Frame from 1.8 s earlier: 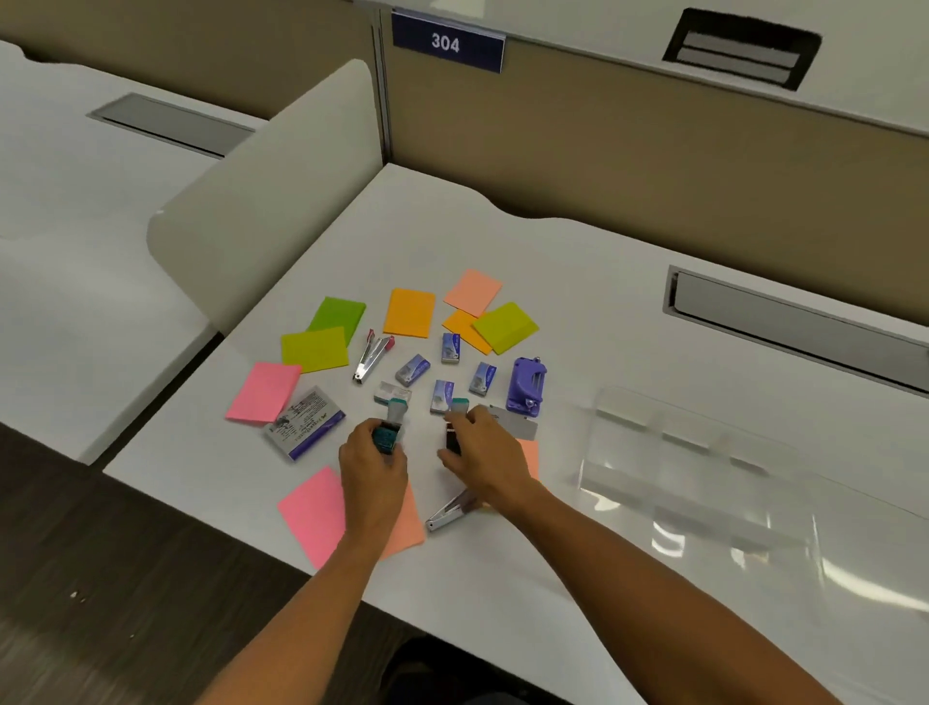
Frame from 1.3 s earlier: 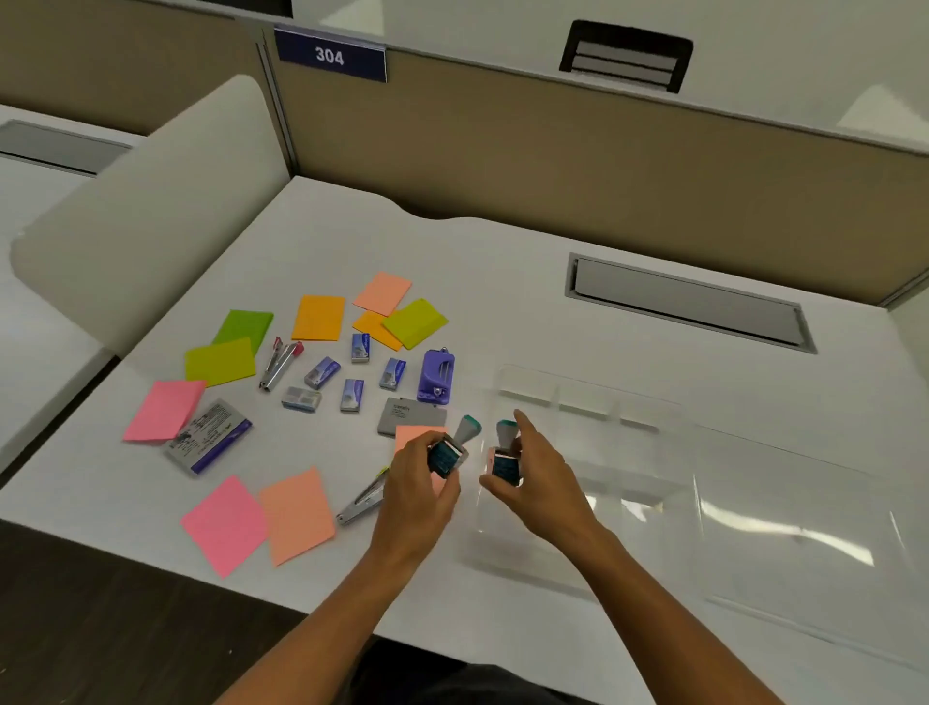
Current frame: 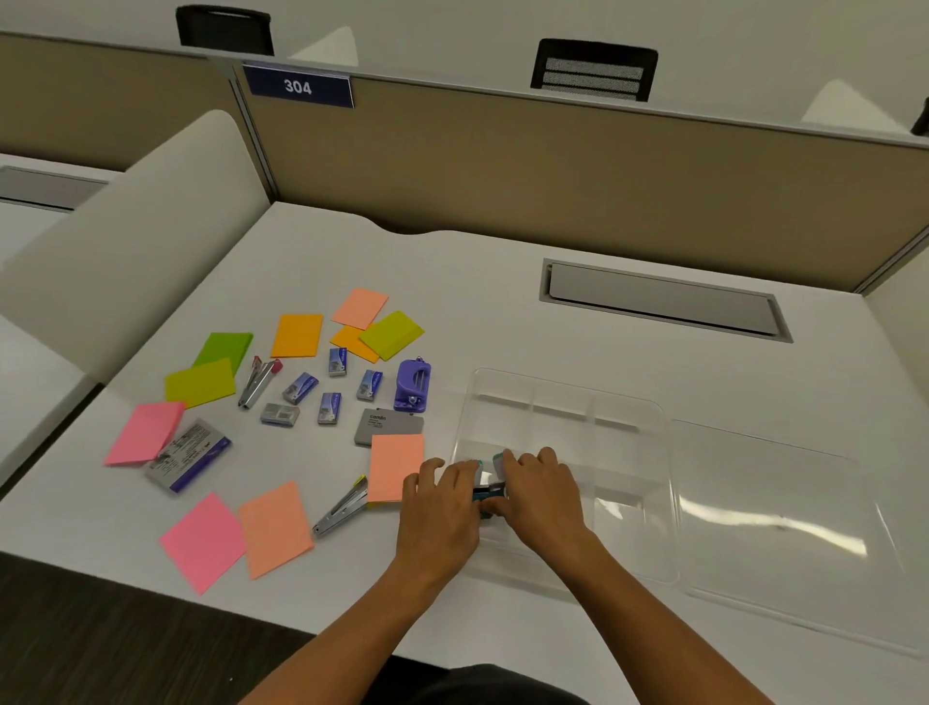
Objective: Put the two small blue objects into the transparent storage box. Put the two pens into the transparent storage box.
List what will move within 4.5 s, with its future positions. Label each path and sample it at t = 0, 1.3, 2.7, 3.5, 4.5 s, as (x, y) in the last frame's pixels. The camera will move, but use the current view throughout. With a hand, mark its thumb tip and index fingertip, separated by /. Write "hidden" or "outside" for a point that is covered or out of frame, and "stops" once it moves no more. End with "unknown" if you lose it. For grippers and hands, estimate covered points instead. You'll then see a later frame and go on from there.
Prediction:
silver stapler with pink tip: (258, 382) (258, 382) (258, 371) (466, 418) (549, 489)
silver stapler with yellow tip: (343, 507) (335, 521) (369, 501) (539, 504) (567, 496)
left hand: (478, 525)/(472, 479) (277, 513)/(252, 491) (259, 386)/(250, 388) (469, 433)/(452, 405) (565, 505)/(549, 481)
right hand: (479, 492)/(503, 451) (350, 535)/(329, 489) (357, 511)/(358, 486) (532, 519)/(531, 491) (579, 545)/(557, 518)

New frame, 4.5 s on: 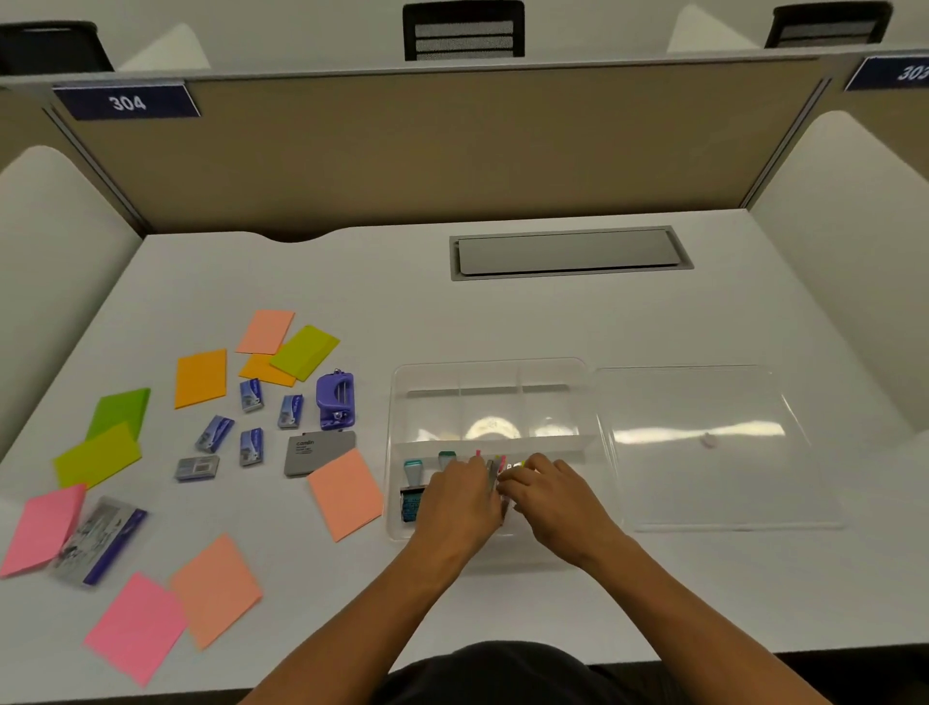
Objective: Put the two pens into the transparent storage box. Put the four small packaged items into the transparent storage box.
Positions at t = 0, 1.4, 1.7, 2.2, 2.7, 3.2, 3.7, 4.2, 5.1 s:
small gray-white packet: (197, 468) (197, 468) (197, 468) (197, 468) (197, 468) (207, 462) (215, 475) (218, 473) (409, 469)
small blue and white packet: (290, 411) (290, 411) (290, 411) (290, 411) (290, 411) (285, 423) (279, 436) (273, 451) (494, 458)
left hand: (505, 482)/(487, 462) (321, 510)/(304, 490) (269, 530)/(252, 514) (214, 512)/(193, 492) (218, 473)/(189, 457) (223, 464)/(193, 453) (216, 482)/(199, 461) (226, 475)/(202, 451) (423, 483)/(404, 446)
right hand: (529, 515)/(503, 496) (348, 513)/(335, 479) (315, 522)/(299, 481) (276, 502)/(267, 454) (259, 486)/(252, 433) (268, 440)/(268, 389) (284, 448)/(269, 428) (257, 447)/(259, 445) (472, 484)/(485, 430)

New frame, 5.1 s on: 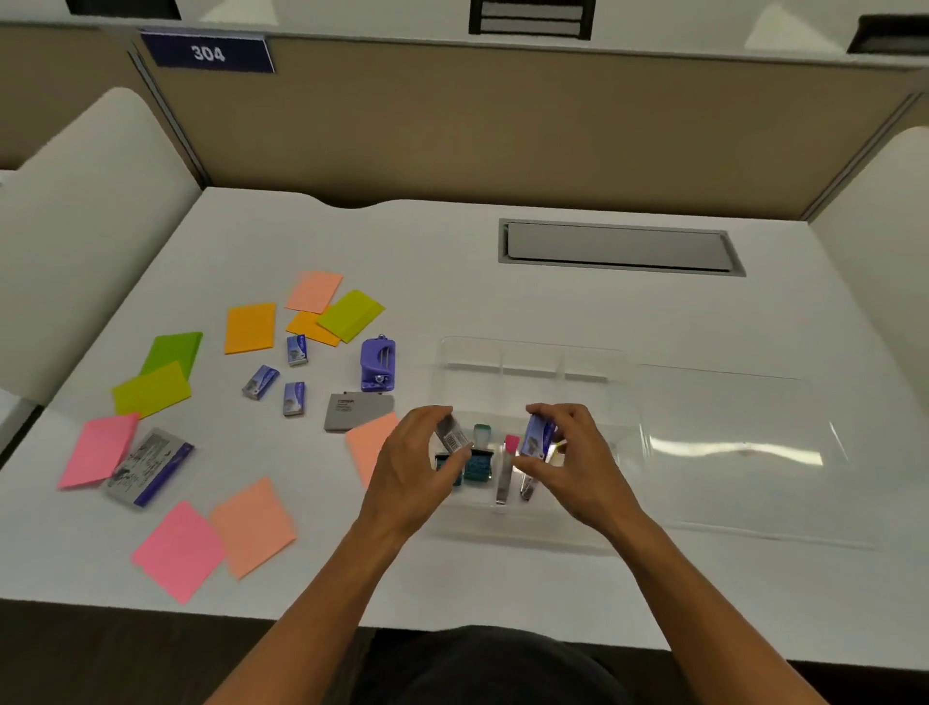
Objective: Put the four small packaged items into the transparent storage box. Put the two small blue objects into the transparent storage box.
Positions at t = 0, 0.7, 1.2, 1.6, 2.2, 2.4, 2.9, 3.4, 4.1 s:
small gray-white packet: (453, 435) (592, 467) (581, 469) (582, 470) (583, 471) (583, 471) (583, 471) hidden hidden
small blue and white packet: (536, 435) (623, 475) (609, 478) stops
small blue and white packet: (260, 381) (260, 381) (260, 381) (260, 381) (260, 381) (260, 381) (260, 381) (260, 381) (275, 360)
left hand: (468, 449)/(452, 411) (611, 490)/(607, 436) (609, 485)/(594, 441) (582, 463)/(565, 423) (417, 441)/(393, 406) (360, 445)/(334, 411) (282, 434)/(252, 401) (258, 431)/(256, 362) (279, 377)/(271, 338)
right hand: (515, 456)/(531, 406) (610, 491)/(630, 445) (606, 491)/(616, 444) (585, 472)/(588, 428) (463, 450)/(458, 405) (418, 447)/(413, 400) (320, 437)/(322, 387) (287, 423)/(285, 367) (291, 418)/(291, 382)

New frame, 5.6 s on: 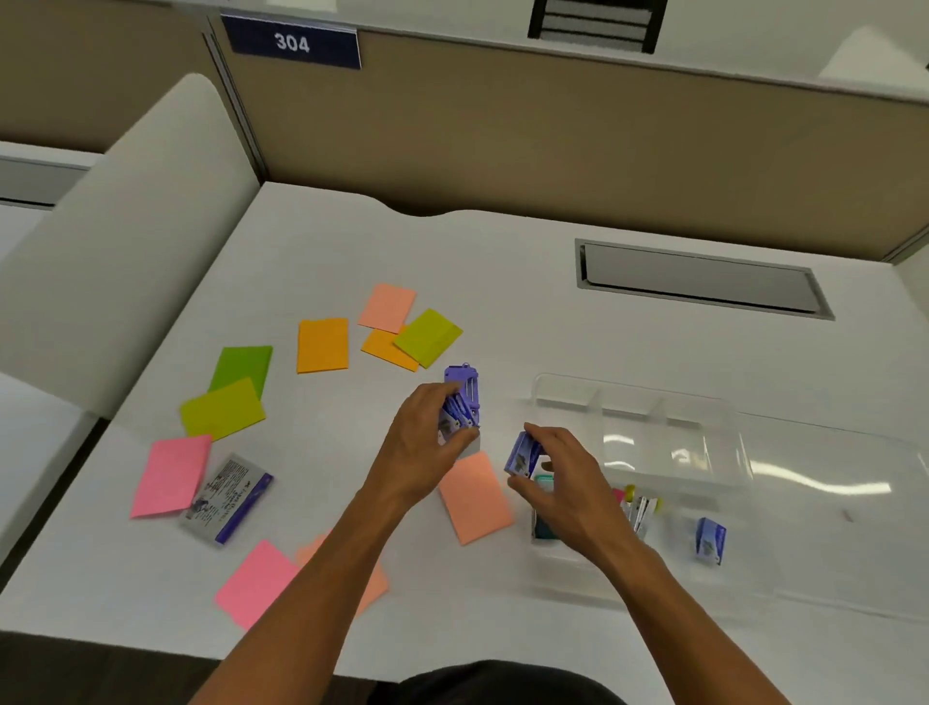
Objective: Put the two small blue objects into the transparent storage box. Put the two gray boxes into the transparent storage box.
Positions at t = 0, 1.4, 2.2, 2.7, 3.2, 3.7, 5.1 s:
small blue and white packet: (454, 417) (693, 522) (692, 531) stops
small blue and white packet: (523, 454) (715, 547) (727, 549) (738, 558) stops
small blue and white packet: (463, 408) (698, 528) hidden hidden (715, 546) stops
gray and purple printed box: (226, 499) (226, 499) (226, 499) (226, 499) (226, 499) (226, 499) (250, 488)
flat gray box: (451, 445) (451, 445) (451, 445) (451, 445) (451, 445) (451, 445) (403, 455)
left hand: (473, 427)/(458, 384) (720, 557)/(724, 499) (732, 561)/(720, 490) (650, 514)/(631, 459) (512, 514)/(484, 463) (371, 542)/(338, 503) (261, 519)/(231, 481)
right hand: (509, 473)/(526, 422) (717, 559)/(741, 516) (726, 550)/(735, 515) (649, 514)/(655, 474) (520, 516)/(516, 468) (410, 544)/(399, 492) (405, 475)/(401, 426)

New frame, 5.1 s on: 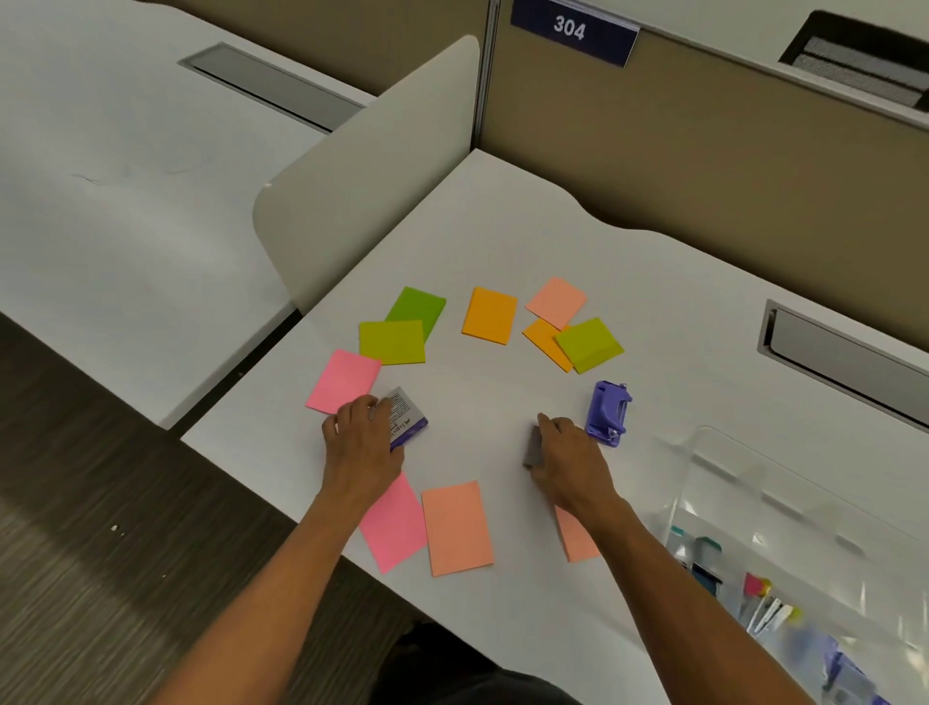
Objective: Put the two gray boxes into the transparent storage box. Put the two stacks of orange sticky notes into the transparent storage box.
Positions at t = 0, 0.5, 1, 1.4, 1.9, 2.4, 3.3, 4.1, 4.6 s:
gray and purple printed box: (398, 419) (415, 418) (495, 430) (632, 448) (757, 498) (768, 512) (771, 524) stops
flat gray box: (539, 448) (557, 440) (642, 483) (702, 501) (813, 564) (845, 604) (777, 511) (705, 494) (725, 502)
left hand: (398, 450)/(385, 406) (420, 430)/(407, 403) (492, 415)/(494, 414) (625, 449)/(620, 426) (711, 467)/(719, 418) (720, 486)/(725, 451) (686, 473)/(678, 446) (585, 498)/(572, 475) (549, 507)/(534, 480)
right hand: (532, 466)/(541, 419) (547, 435)/(561, 404) (633, 442)/(619, 431) (715, 492)/(737, 460) (835, 566)/(868, 536) (873, 603)/(911, 579) (802, 511)/(824, 480) (729, 486)/(741, 449) (653, 485)/(667, 440)

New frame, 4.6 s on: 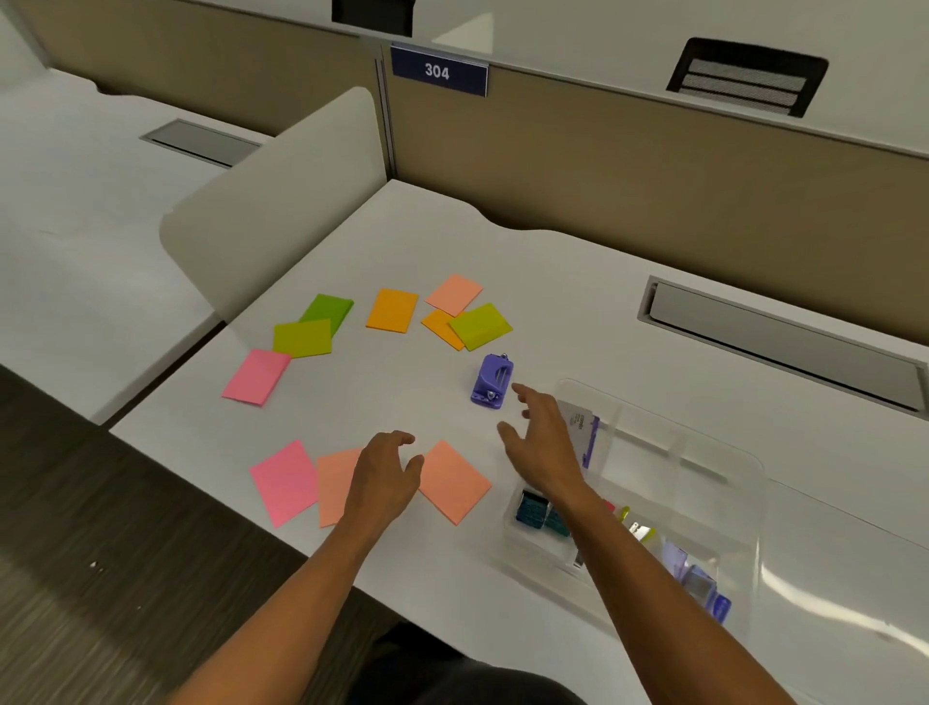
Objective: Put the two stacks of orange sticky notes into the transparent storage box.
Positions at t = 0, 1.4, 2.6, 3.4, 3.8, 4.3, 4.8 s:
salmon orange sticky note pad: (340, 486) (374, 499) (534, 416) (613, 449) (664, 452) (655, 469) (658, 471)
salmon orange sticky note pad: (453, 481) (450, 505) (663, 437) (643, 472) (643, 472) hidden hidden
left hand: (420, 455)/(411, 435) (385, 502)/(387, 433) (512, 388)/(516, 382) (588, 416)/(603, 415) (653, 411)/(658, 413) (650, 431)/(659, 428) (632, 420)/(633, 409)
right hand: (500, 421)/(515, 385) (465, 531)/(457, 462) (683, 441)/(695, 407) (677, 455)/(682, 421) (704, 480)/(710, 453) (736, 507)/(744, 481) (694, 485)/(699, 458)

